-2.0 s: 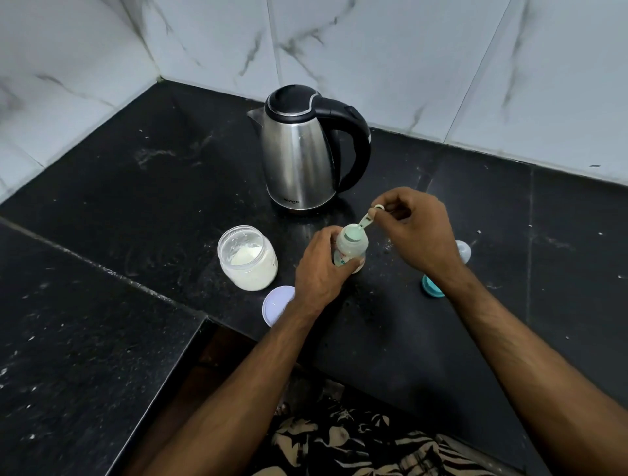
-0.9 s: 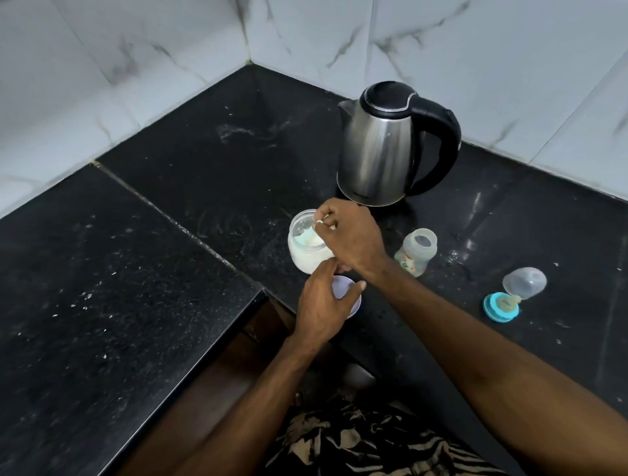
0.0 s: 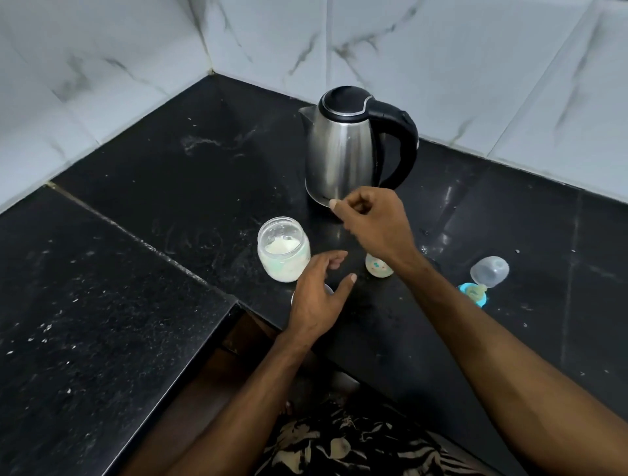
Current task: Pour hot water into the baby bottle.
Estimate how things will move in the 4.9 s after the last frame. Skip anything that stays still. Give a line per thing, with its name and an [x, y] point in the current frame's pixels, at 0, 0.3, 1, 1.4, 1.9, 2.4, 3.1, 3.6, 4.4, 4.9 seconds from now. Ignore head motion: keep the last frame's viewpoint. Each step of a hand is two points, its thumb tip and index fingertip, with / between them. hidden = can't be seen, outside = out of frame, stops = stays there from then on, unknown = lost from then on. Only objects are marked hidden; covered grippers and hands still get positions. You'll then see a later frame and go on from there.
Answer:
clear baby bottle: [378, 266] [378, 266] [395, 244] [394, 239] [392, 238] [379, 228] [363, 240] stops
steel electric kettle: [349, 149] [349, 149] [349, 149] [348, 151] [351, 149] [398, 156] [440, 196] [443, 202] [452, 204] [453, 204]
left hand: [353, 274]/[344, 254] [379, 263]/[364, 236] [402, 261]/[390, 231] [401, 259]/[392, 232] [400, 258]/[391, 231] [386, 249]/[370, 219] [367, 256]/[355, 227] [367, 256]/[354, 228] [368, 254]/[358, 227] [370, 253]/[361, 227]
right hand: [334, 199]/[342, 216] [392, 188]/[402, 211] [410, 136]/[423, 134] [385, 105]/[393, 146] [382, 107]/[396, 142] [464, 91]/[460, 149] [497, 120]/[513, 168] [481, 124]/[504, 165] [470, 133]/[520, 159] [461, 139]/[521, 156]

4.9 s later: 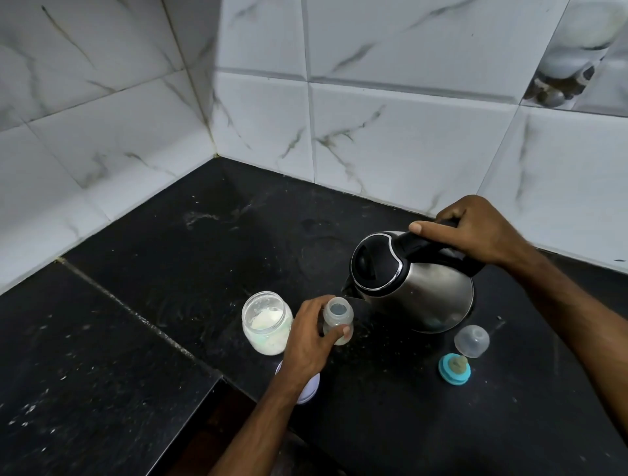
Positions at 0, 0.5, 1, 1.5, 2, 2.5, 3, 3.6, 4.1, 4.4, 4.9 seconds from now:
right hand: [411, 228]/[466, 240] [408, 229]/[461, 242] [412, 227]/[466, 241] [415, 225]/[469, 238] [416, 220]/[469, 235] [417, 218]/[472, 232] [416, 219]/[471, 231] [417, 219]/[473, 230] [420, 218]/[474, 232] [421, 217]/[474, 231] [421, 217]/[476, 227]

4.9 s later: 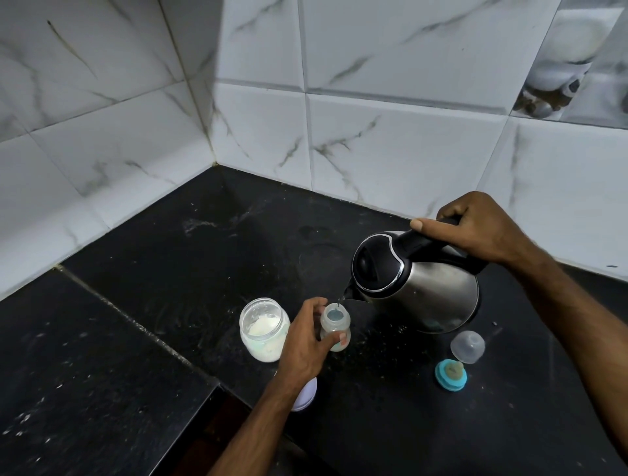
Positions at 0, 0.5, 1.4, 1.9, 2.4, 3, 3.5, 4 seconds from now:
steel electric kettle: [418, 282] [419, 282] [417, 283] [412, 283] [375, 258] [330, 250] [331, 244] [332, 245]
right hand: [414, 224]/[468, 234] [414, 224]/[467, 235] [412, 227]/[462, 239] [417, 220]/[471, 236] [409, 202]/[432, 243] [362, 203]/[376, 238] [366, 201]/[380, 234] [397, 197]/[384, 216]

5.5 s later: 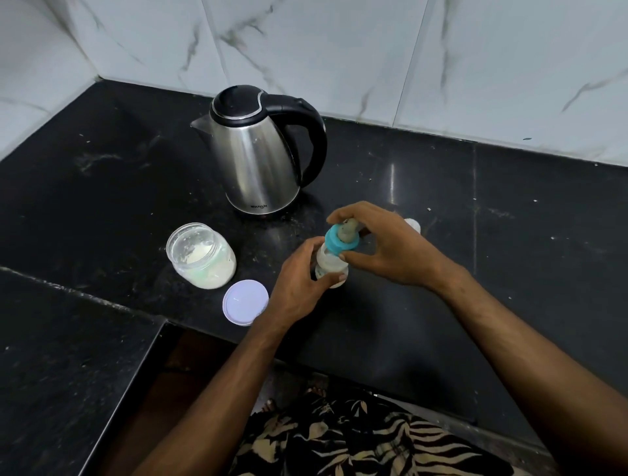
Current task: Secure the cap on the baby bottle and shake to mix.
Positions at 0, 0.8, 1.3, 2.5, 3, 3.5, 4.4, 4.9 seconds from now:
teal bottle ring with nipple: [342, 237] [334, 247] stops
clear dome bottle cap: [413, 226] [413, 226] [413, 226] [413, 226] [413, 226] [413, 226] [399, 229] [388, 211]
right hand: [340, 254]/[331, 219] [325, 262]/[334, 222] [332, 265]/[335, 219] [326, 268]/[334, 224] [323, 268]/[335, 227] [323, 267]/[336, 233] [378, 219]/[389, 207] [377, 217]/[396, 191]

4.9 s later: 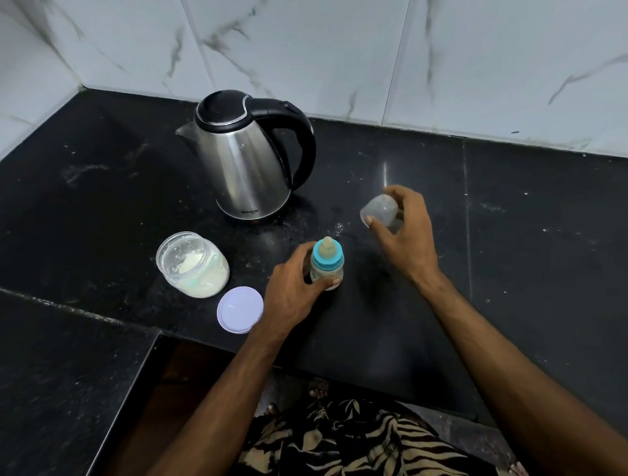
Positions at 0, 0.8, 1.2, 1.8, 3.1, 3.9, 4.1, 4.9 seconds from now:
clear baby bottle: [327, 272] [325, 274] [326, 273] [325, 273] [305, 212] [280, 245] [289, 233] [307, 200]
teal bottle ring with nipple: [328, 251] [327, 258] [326, 259] [326, 259] [337, 189] [300, 208] [308, 195] [335, 170]
clear dome bottle cap: [379, 211] [325, 249] [324, 248] [325, 248] [343, 183] [303, 193] [310, 182] [342, 160]
left hand: [335, 280]/[323, 245] [329, 273]/[320, 244] [322, 272]/[319, 244] [321, 279]/[319, 244] [264, 291]/[264, 283] stops
right hand: [369, 217]/[386, 190] [318, 268]/[321, 227] [317, 273]/[324, 228] [315, 278]/[328, 227] [313, 193]/[350, 178] [285, 223]/[315, 183] [295, 209]/[324, 172] [316, 180]/[347, 155]

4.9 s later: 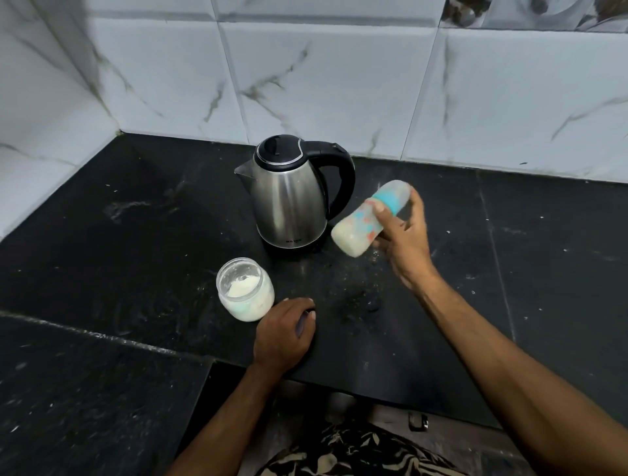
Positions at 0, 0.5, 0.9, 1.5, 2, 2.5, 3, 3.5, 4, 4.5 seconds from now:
clear baby bottle: [359, 229] [337, 267] [333, 282] [359, 222] [332, 279] [331, 281] [342, 234] [334, 255] [328, 293] [338, 243]
teal bottle ring with nipple: [386, 201] [350, 230] [340, 244] [387, 195] [340, 240] [335, 243] [361, 200] [350, 217] [330, 255] [355, 208]
clear dome bottle cap: [395, 192] [356, 216] [341, 228] [396, 186] [343, 224] [336, 227] [368, 188] [356, 204] [330, 240] [361, 194]
right hand: [371, 210]/[394, 188] [343, 243]/[359, 204] [336, 258]/[346, 213] [372, 204]/[394, 182] [335, 254]/[346, 212] [329, 263]/[336, 214] [351, 216]/[369, 182] [341, 235]/[357, 197] [327, 275]/[330, 229] [346, 222]/[364, 188]

